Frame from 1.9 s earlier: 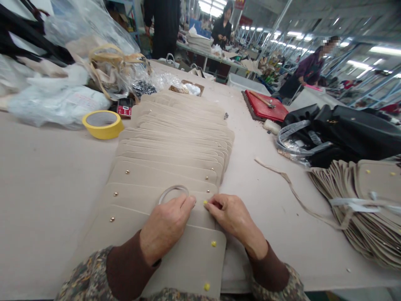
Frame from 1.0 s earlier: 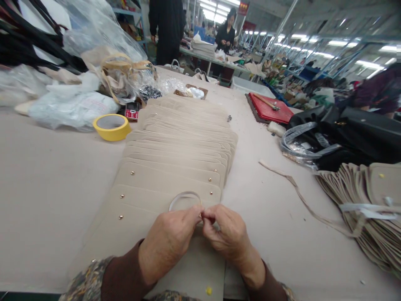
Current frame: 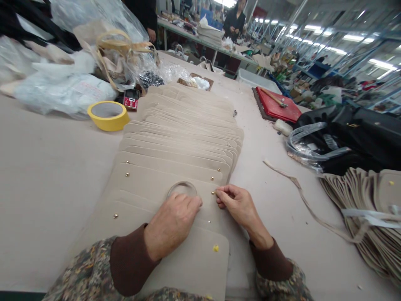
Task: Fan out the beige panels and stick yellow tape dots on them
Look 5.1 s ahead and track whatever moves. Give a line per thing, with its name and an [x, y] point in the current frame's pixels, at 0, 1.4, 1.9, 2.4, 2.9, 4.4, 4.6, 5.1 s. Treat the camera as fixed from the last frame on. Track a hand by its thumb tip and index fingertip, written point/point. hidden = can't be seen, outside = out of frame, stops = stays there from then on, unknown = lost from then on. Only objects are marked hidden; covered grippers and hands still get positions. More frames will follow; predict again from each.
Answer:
thin roll of yellow tape: [182, 196] [180, 202] [186, 203] [190, 210] [192, 207] [184, 196] [186, 204] [187, 211]
beige studded panel: [165, 184] [151, 213] [156, 211] hidden hidden hidden hidden hidden
beige studded panel: hidden [168, 186] [168, 186] [168, 186] [168, 186] [163, 196] [157, 203] hidden
left hand: [198, 208]/[198, 213] [191, 217]/[193, 222] [199, 217]/[207, 214] [204, 227]/[210, 207] [204, 221]/[204, 230] [195, 210]/[199, 215] [199, 217]/[208, 208] [199, 224]/[204, 216]
right hand: [216, 189]/[216, 193] [212, 228]/[208, 231] [212, 231]/[211, 241] [213, 224]/[204, 226] [216, 207]/[216, 214] [215, 211]/[212, 215] [217, 218]/[212, 223] [211, 223]/[204, 226]

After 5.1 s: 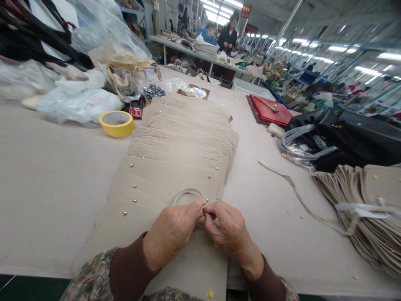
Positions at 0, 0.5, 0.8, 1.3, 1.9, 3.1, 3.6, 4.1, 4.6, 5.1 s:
thin roll of yellow tape: [189, 203] [182, 193] [180, 192] [180, 193] [178, 193] [190, 201] [187, 192] [185, 193] [185, 192] [188, 198]
beige studded panel: hidden hidden hidden hidden hidden [174, 185] [174, 185] [174, 185] [171, 186] [164, 196]
left hand: [199, 214]/[204, 208] [196, 205]/[195, 210] [192, 207]/[192, 209] [191, 207]/[191, 210] [190, 205]/[192, 210] [202, 213]/[201, 224] [197, 210]/[197, 211] [196, 209]/[196, 212] [194, 207]/[195, 211] [201, 207]/[206, 191]
right hand: [210, 213]/[204, 216] [211, 198]/[212, 202] [208, 200]/[206, 205] [210, 200]/[212, 203] [206, 198]/[205, 203] [211, 208]/[210, 213] [213, 193]/[211, 198] [214, 193]/[217, 190] [212, 192]/[210, 195] [215, 205]/[209, 201]

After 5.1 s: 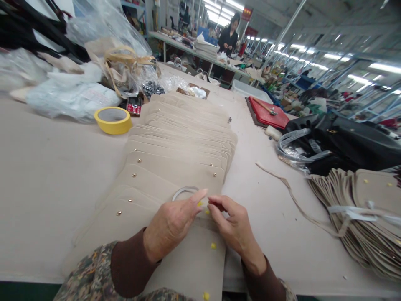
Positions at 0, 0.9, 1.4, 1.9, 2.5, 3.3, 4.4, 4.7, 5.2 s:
thin roll of yellow tape: [187, 200] [190, 197] [184, 190] [184, 191] [188, 188] [193, 200] [186, 190] stops
beige studded panel: [172, 177] [172, 177] [172, 177] [172, 177] [170, 192] hidden hidden hidden hidden
left hand: [199, 209]/[205, 192] [203, 207]/[202, 212] [197, 206]/[196, 208] [194, 206]/[194, 208] [197, 201]/[200, 205] [205, 212]/[208, 207] [198, 207]/[197, 210] [197, 207]/[196, 210] [196, 204]/[197, 209]
right hand: [213, 207]/[207, 202] [216, 197]/[216, 201] [213, 196]/[210, 201] [217, 196]/[217, 200] [211, 206]/[211, 212] [215, 211]/[207, 214] [214, 195]/[212, 199] [214, 195]/[214, 192] [215, 196]/[213, 200]

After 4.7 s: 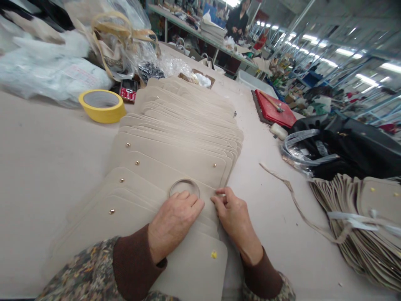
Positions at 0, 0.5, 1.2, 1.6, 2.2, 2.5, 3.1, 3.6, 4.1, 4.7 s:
thin roll of yellow tape: [184, 191] [184, 193] [191, 200] [189, 199] [182, 183] [182, 183] [180, 183] [182, 186] [189, 197] [194, 197]
beige studded panel: [174, 178] [172, 181] [169, 191] hidden hidden hidden hidden hidden hidden hidden
left hand: [196, 211]/[196, 214] [195, 208]/[196, 213] [207, 211]/[213, 191] [201, 211]/[205, 206] [196, 199]/[196, 200] [195, 202]/[195, 201] [194, 199]/[194, 201] [195, 198]/[195, 203] [203, 207]/[215, 189] [204, 208]/[204, 215]
right hand: [216, 197]/[216, 194] [216, 199]/[214, 202] [217, 207]/[209, 201] [214, 213]/[203, 215] [213, 191]/[211, 193] [209, 190]/[205, 193] [214, 192]/[211, 192] [209, 196]/[207, 200] [213, 206]/[207, 202] [215, 200]/[213, 204]

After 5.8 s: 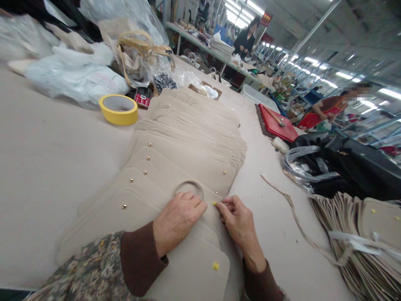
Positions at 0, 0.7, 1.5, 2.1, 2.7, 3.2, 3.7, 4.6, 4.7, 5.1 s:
thin roll of yellow tape: [189, 193] [197, 193] [192, 200] [190, 180] [191, 183] [191, 183] [188, 184] [196, 195] [197, 195] [192, 183]
beige studded panel: [179, 178] [177, 187] hidden hidden hidden hidden hidden hidden hidden hidden
left hand: [199, 211]/[199, 215] [203, 209]/[205, 212] [205, 209]/[203, 216] [201, 196]/[198, 197] [200, 200]/[198, 204] [200, 199]/[198, 203] [198, 196]/[198, 202] [207, 208]/[204, 214] [209, 208]/[202, 216] [202, 201]/[199, 204]
right hand: [219, 203]/[221, 203] [212, 212]/[212, 222] [216, 212]/[209, 213] [226, 199]/[223, 200] [215, 204]/[213, 209] [219, 206]/[218, 211] [214, 203]/[213, 209] [217, 212]/[210, 216] [215, 210]/[211, 214] [226, 200]/[224, 203]

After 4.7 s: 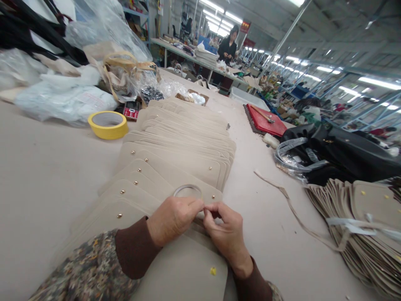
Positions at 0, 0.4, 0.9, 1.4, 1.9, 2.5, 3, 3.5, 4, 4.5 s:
thin roll of yellow tape: [188, 198] [185, 187] [186, 189] [186, 189] [184, 189] [184, 195] [182, 194] [177, 176] [179, 180] [180, 180]
left hand: [200, 209]/[195, 218] [196, 204]/[193, 207] [196, 207]/[193, 210] [194, 206]/[192, 209] [193, 205]/[192, 208] [197, 205]/[204, 189] [193, 207]/[192, 210] [189, 190]/[187, 191] [190, 197]/[187, 199] [189, 196]/[186, 199]
right hand: [208, 211]/[204, 214] [219, 199]/[218, 203] [212, 208]/[210, 212] [215, 210]/[214, 214] [211, 205]/[210, 210] [206, 204]/[200, 198] [200, 208]/[197, 208] [216, 194]/[214, 197] [206, 205]/[205, 212] [209, 206]/[208, 210]

